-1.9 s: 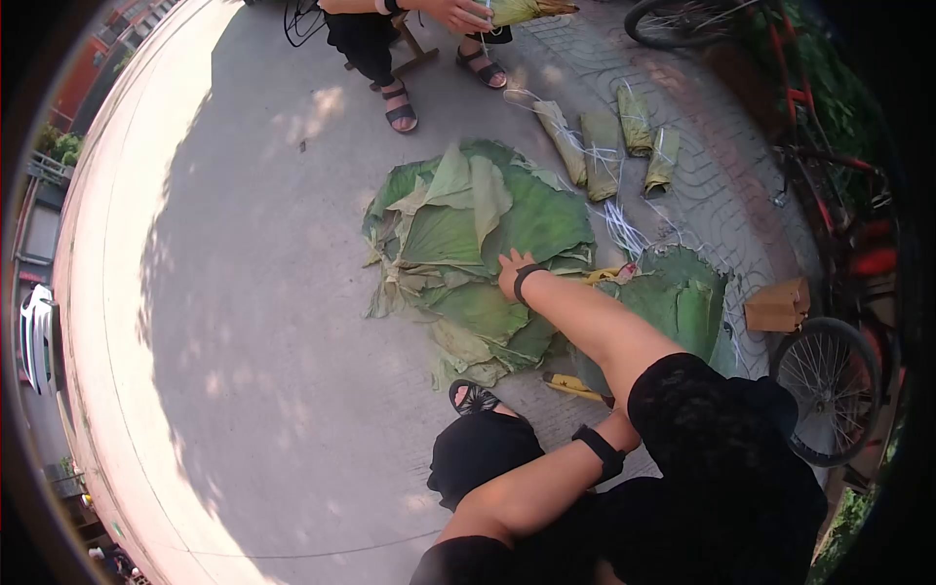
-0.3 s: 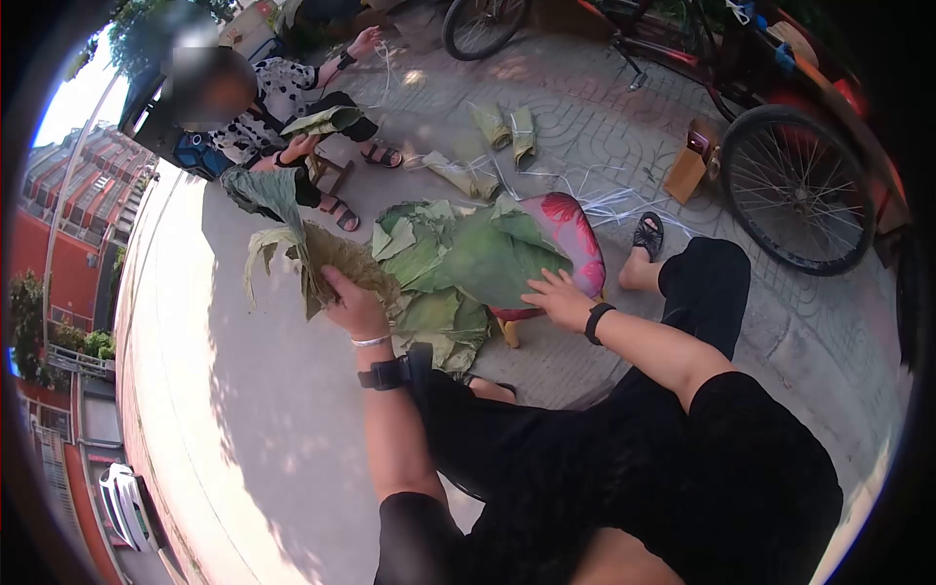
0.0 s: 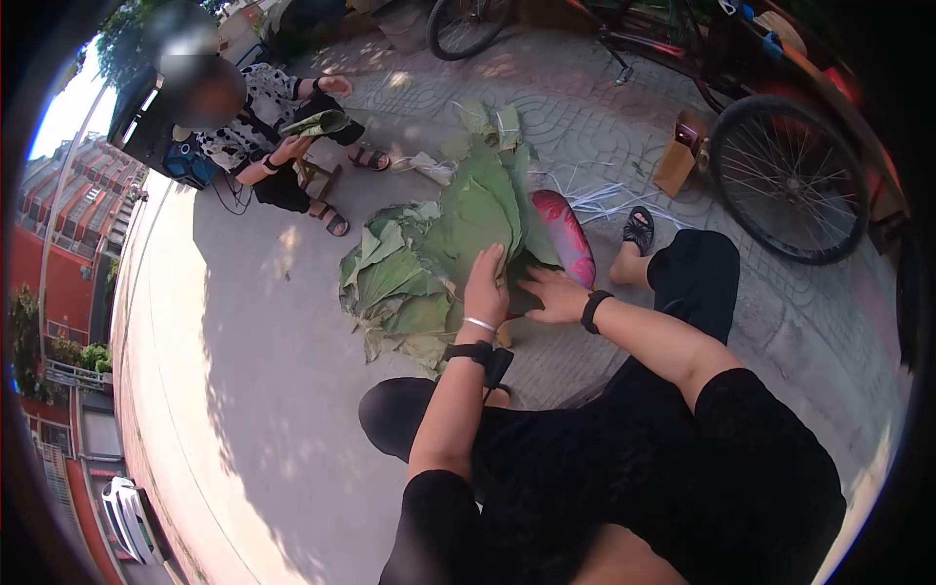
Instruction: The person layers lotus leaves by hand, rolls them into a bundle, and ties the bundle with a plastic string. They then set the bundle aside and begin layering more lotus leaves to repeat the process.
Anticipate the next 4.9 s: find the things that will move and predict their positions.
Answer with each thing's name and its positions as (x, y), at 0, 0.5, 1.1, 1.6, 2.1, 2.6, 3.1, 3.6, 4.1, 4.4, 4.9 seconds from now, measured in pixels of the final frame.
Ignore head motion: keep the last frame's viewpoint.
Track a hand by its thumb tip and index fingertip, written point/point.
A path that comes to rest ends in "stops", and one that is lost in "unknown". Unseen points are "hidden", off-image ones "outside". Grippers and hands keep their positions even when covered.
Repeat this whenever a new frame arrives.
lotus leaf stack rolled into a bundle: (487, 212) (495, 232) (514, 232) (508, 241) (490, 252) (495, 263) (495, 246) (510, 242) (515, 246) (531, 248) (531, 260)
green lotus leaf: (529, 260) (537, 264) (573, 227) (571, 225) hidden hidden hidden hidden hidden hidden hidden
left hand: (500, 272)/(498, 247) (496, 274)/(496, 273) (523, 299)/(534, 273) (535, 320)/(534, 275) (548, 317)/(545, 276) (449, 294)/(444, 305) (473, 268)/(429, 259) (509, 269)/(504, 241) (521, 274)/(514, 247) (525, 278)/(515, 239) (527, 299)/(524, 269)
right hand: (534, 315)/(522, 280) (563, 241)/(575, 225) (569, 242)/(579, 222) (565, 223)/(569, 230) (541, 246)/(523, 219) (542, 256)/(522, 246) (540, 259)/(518, 247) (539, 263)/(538, 259) (543, 268)/(527, 234) (546, 303)/(530, 276) (574, 289)/(556, 269)

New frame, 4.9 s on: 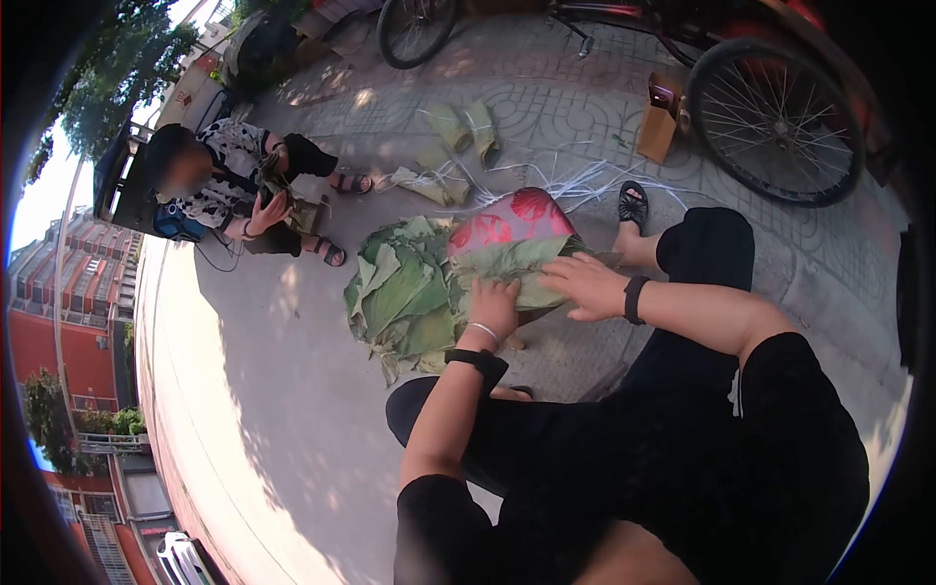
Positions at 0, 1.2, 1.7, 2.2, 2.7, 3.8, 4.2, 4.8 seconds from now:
lotus leaf stack rolled into a bundle: (519, 271) (501, 231) (442, 249) (445, 230) (438, 224) (473, 230) (502, 243) (492, 242)
white plastic string: hidden hidden hidden hidden (496, 152) (501, 202) (451, 264) hidden
left hand: (524, 308)/(516, 279) (474, 255)/(434, 253) (464, 261)/(456, 252) (465, 242)/(456, 241) (460, 234)/(455, 229) (503, 245)/(493, 239) (513, 254)/(503, 252) (496, 242)/(470, 208)
right hand: (567, 294)/(544, 278) (530, 241)/(533, 235) (574, 176)/(571, 182) (561, 205)/(558, 202) (528, 142)/(521, 142) (488, 215)/(483, 211) (492, 248)/(487, 249) (490, 252)/(478, 246)

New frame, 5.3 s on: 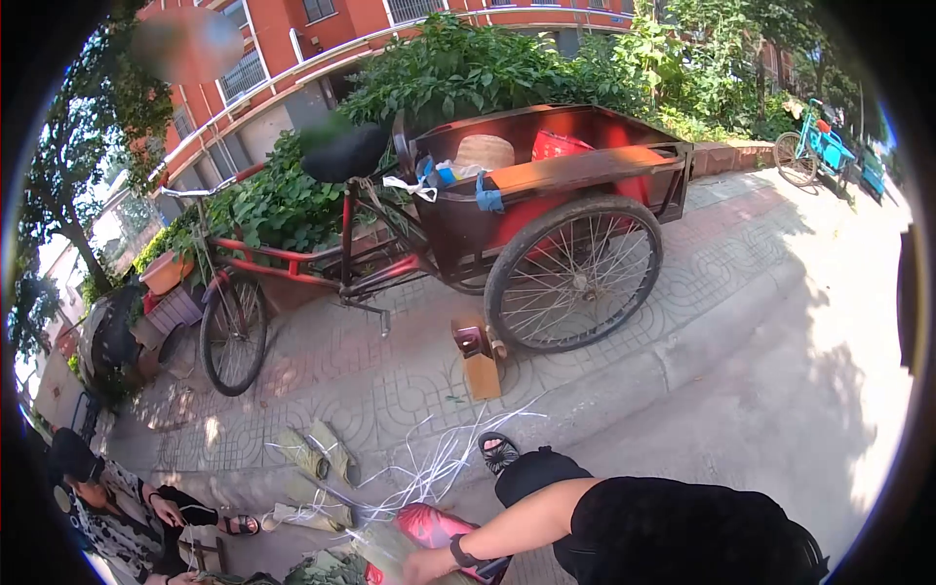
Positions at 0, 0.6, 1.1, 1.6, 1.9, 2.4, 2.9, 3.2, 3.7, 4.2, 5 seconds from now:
lotus leaf stack rolled into a bundle: (388, 553) (427, 561) (427, 565) (425, 564) (427, 564) (428, 566) (434, 564) (435, 563) (435, 567) (434, 562) (443, 567)
white plastic string: hidden (427, 571) (427, 571) (422, 571) (420, 573) (423, 572) (416, 564) (421, 571) (427, 575) (423, 559) (450, 580)
left hand: (412, 582)/(375, 575) outside/(380, 575) outside/(387, 578) outside/(379, 578) outside/(383, 584) outside outside outside/(388, 579) outside outside outside/(394, 582)

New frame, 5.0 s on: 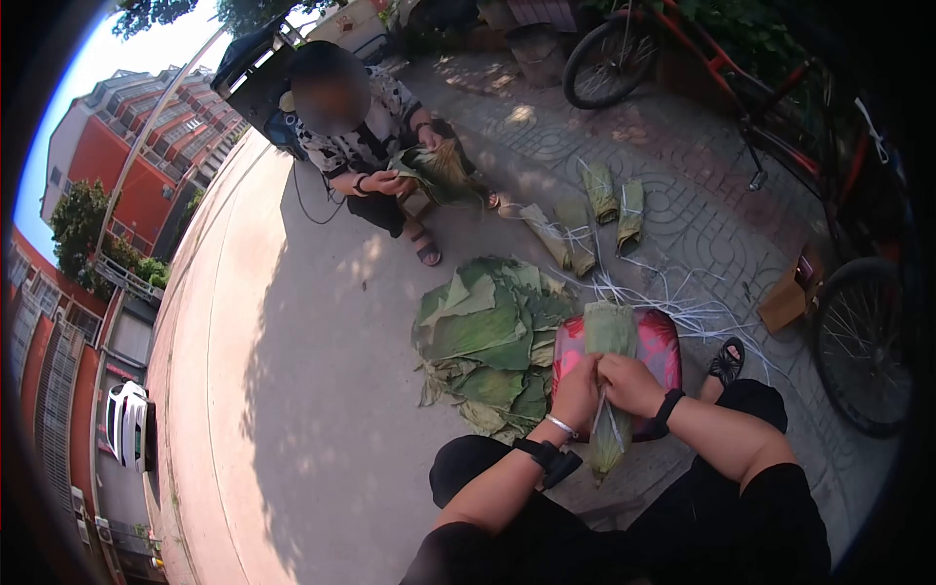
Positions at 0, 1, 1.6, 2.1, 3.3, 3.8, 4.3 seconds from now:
lotus leaf stack rolled into a bundle: (611, 383) (590, 376) (566, 366) (568, 369) (608, 195) stops
white plastic string: (604, 398) (588, 376) (572, 391) (570, 389) (610, 197) stops
round bright green lotus leaf: hidden hidden hidden hidden (438, 341) (422, 346) (438, 311)
left hand: (596, 373)/(599, 357) (573, 366)/(567, 345) (556, 345)/(570, 340) (507, 332)/(519, 326) (534, 339)/(532, 326) (453, 327)/(447, 316) (452, 329)/(449, 317)
right hand: (605, 381)/(604, 376) (620, 378)/(620, 375) (603, 397)/(599, 376) (603, 412)/(594, 401) (540, 276)/(543, 274) (464, 384)/(453, 356) (501, 269)/(501, 267)

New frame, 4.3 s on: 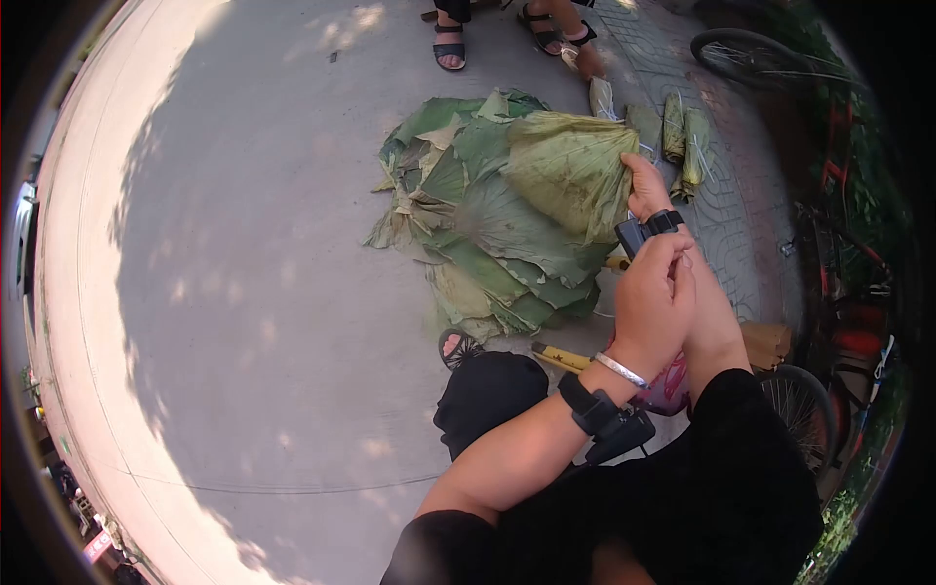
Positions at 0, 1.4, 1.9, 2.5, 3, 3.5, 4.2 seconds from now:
round bright green lotus leaf: (573, 168) (674, 314) (672, 313) (670, 334) (674, 335) (667, 339) (615, 315)
pale grey-green lotus leaf: (526, 231) (555, 222) (528, 175) (795, 305) (768, 300) (719, 337) (721, 346)
left hand: (680, 261)/(686, 241) (657, 387)/(664, 375) (650, 368)/(661, 351) (640, 379)/(644, 374) stops
right hand: (622, 152)/(619, 149) (488, 266)/(470, 246) (533, 167)/(536, 155) (792, 320)/(790, 303) (815, 313)/(809, 299) (678, 385)/(667, 371) (686, 375)/(717, 340)

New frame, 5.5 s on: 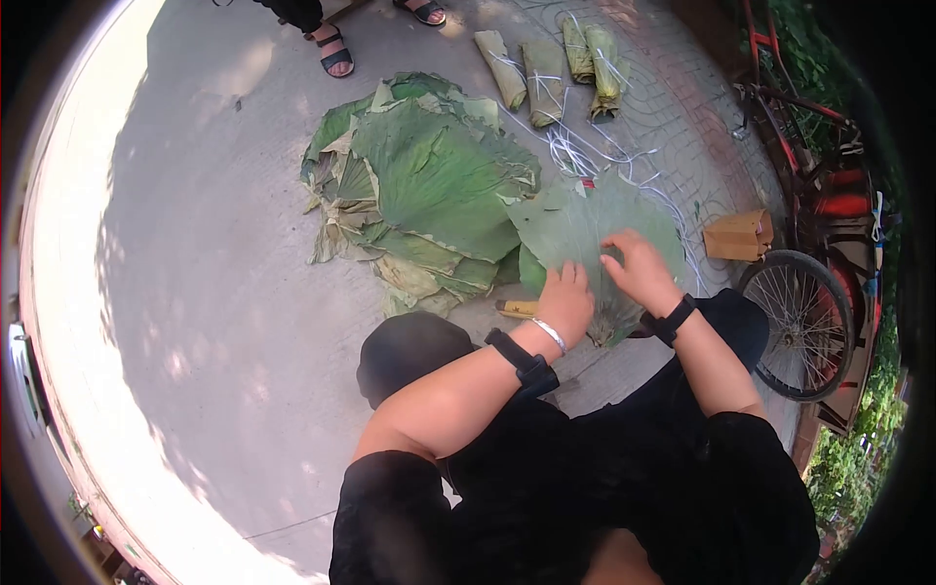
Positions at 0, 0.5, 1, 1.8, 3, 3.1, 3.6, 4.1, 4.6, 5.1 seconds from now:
pale grey-green lotus leaf: (600, 246) (585, 226) (587, 244) (635, 273) hidden hidden hidden (658, 263) (657, 259) (655, 255)
large torn green lotus leaf: (443, 178) (434, 170) (429, 135) (837, 216) (618, 256) (622, 256) (613, 249) (600, 271) (572, 251) (600, 259)
left hand: (582, 304)/(581, 293) (604, 305)/(614, 279) (582, 303)/(583, 281) (597, 330)/(616, 305) (595, 336)/(615, 315) (599, 336)/(617, 315) (604, 341)/(620, 320) (592, 309)/(582, 279) (513, 254)/(517, 250) (600, 290)/(571, 253)
right hand: (606, 263)/(606, 247) (403, 254)/(386, 240) (496, 75)/(503, 69) (826, 269)/(832, 247) (664, 309)/(661, 311) (666, 308)/(662, 311) (676, 265)/(668, 258) (650, 306)/(644, 279) stops

